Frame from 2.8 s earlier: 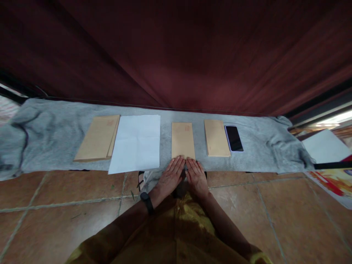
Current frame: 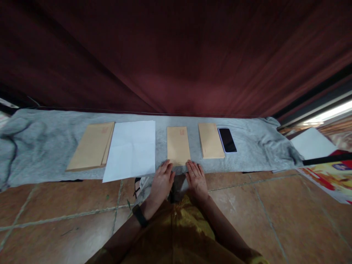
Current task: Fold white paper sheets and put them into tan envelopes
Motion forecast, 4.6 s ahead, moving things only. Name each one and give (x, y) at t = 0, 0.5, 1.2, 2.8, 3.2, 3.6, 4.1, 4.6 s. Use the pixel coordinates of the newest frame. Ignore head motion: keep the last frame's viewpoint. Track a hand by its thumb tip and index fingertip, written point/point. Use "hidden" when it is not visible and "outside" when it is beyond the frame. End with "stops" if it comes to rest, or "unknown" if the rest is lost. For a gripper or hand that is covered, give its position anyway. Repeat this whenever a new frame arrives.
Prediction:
left hand: (172, 172)/(173, 163) (170, 163)/(168, 160) (176, 162)/(170, 166) (182, 164)/(179, 163) (176, 163)/(173, 158) (174, 163)/(174, 156) (173, 168)/(177, 162) (174, 170)/(177, 163)
right hand: (188, 174)/(187, 163) (187, 174)/(184, 164) (186, 173)/(184, 163) (185, 166)/(185, 169) (188, 169)/(186, 169) (183, 175)/(181, 164) (185, 176)/(182, 164) (193, 173)/(191, 163)

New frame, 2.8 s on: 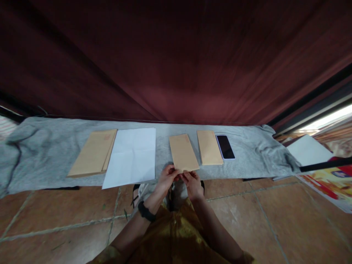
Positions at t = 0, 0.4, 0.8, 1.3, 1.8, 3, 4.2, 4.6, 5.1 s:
tan envelope: (183, 153) (181, 152) (181, 152) (180, 151) (180, 152) (182, 151) (177, 153) (181, 150) (204, 146)
left hand: (181, 170)/(178, 169) (175, 169)/(173, 164) (174, 170)/(173, 163) (173, 175)/(176, 169) (173, 177)/(176, 169) (171, 175)/(175, 167) (175, 169)/(172, 169) (177, 169)/(174, 168) (200, 162)/(196, 161)
right hand: (184, 172)/(184, 175) (187, 175)/(185, 175) (183, 181)/(180, 170) (184, 182)/(181, 170) (192, 179)/(190, 169) (191, 167)/(194, 166) (203, 164)/(202, 158) (203, 167)/(200, 160) (216, 162)/(213, 163)

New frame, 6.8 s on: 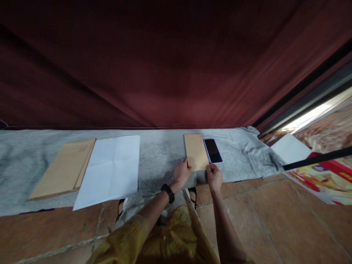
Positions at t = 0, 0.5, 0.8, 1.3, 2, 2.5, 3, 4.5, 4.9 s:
white paper sheet: (110, 169) (110, 169) (110, 169) (110, 169) (110, 169) (110, 169) (110, 169) (114, 166) (154, 160)
left hand: (189, 167)/(190, 162) (189, 169)/(189, 162) (190, 169)/(189, 162) (189, 169)/(190, 163) (188, 174)/(188, 163) (125, 197)/(119, 182) (114, 200)/(114, 186) (107, 201)/(101, 184) (123, 197)/(120, 181)
right hand: (209, 166)/(209, 165) (209, 166)/(209, 164) (209, 166)/(209, 164) (209, 166)/(209, 165) (209, 168)/(212, 165) (175, 180)/(174, 176) (140, 193)/(135, 188) (140, 181)/(139, 180) (174, 181)/(175, 181)

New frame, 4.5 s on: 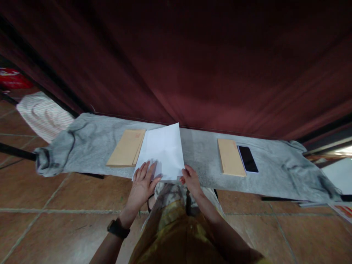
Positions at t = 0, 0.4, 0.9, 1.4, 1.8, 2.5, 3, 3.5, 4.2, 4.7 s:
white paper sheet: (162, 153) (195, 154) (200, 157) (199, 156) (199, 156) (199, 157) (199, 157) (198, 160) (198, 163) (197, 163)
left hand: (159, 178)/(155, 164) (170, 179)/(170, 165) (193, 180)/(194, 169) (204, 169)/(205, 161) (201, 169)/(202, 159) (191, 172)/(188, 160) (190, 182)/(201, 175) (195, 185)/(203, 180) (180, 188)/(194, 180) (175, 177)/(180, 169)
right hand: (182, 170)/(180, 168) (213, 177)/(211, 177) (218, 178)/(215, 179) (214, 173)/(211, 167) (201, 163)/(200, 156) (206, 171)/(209, 162) (210, 187)/(207, 174) (218, 187)/(212, 176) (220, 183)/(215, 173) (219, 178)/(212, 170)

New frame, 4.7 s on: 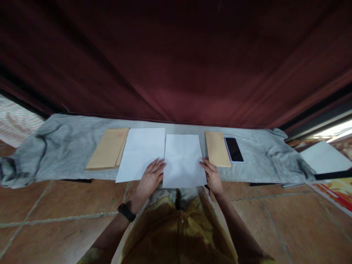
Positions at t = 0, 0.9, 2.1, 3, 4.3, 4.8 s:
left hand: (161, 174)/(166, 166) (168, 163)/(169, 164) (166, 161)/(167, 164) (167, 160)/(167, 161) (189, 178)/(185, 164) (187, 181)/(182, 166)
right hand: (205, 171)/(199, 164) (206, 164)/(203, 165) (200, 164)/(208, 155) (192, 170)/(192, 159) (187, 176)/(183, 165) (190, 176)/(188, 166)

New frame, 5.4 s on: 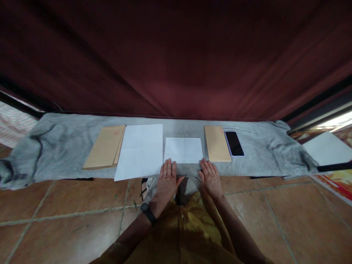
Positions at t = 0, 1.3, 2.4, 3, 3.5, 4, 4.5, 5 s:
left hand: (182, 177)/(175, 162) (178, 177)/(181, 164) (173, 177)/(173, 163) (181, 177)/(185, 165) (180, 177)/(185, 165) (179, 177)/(185, 165) (174, 177)/(174, 163) (173, 177)/(172, 162)
right hand: (201, 173)/(201, 162) (185, 173)/(184, 164) (199, 173)/(199, 163) (194, 172)/(194, 162) (191, 173)/(189, 163) (198, 174)/(197, 162) (200, 173)/(199, 163) (200, 172)/(200, 162)

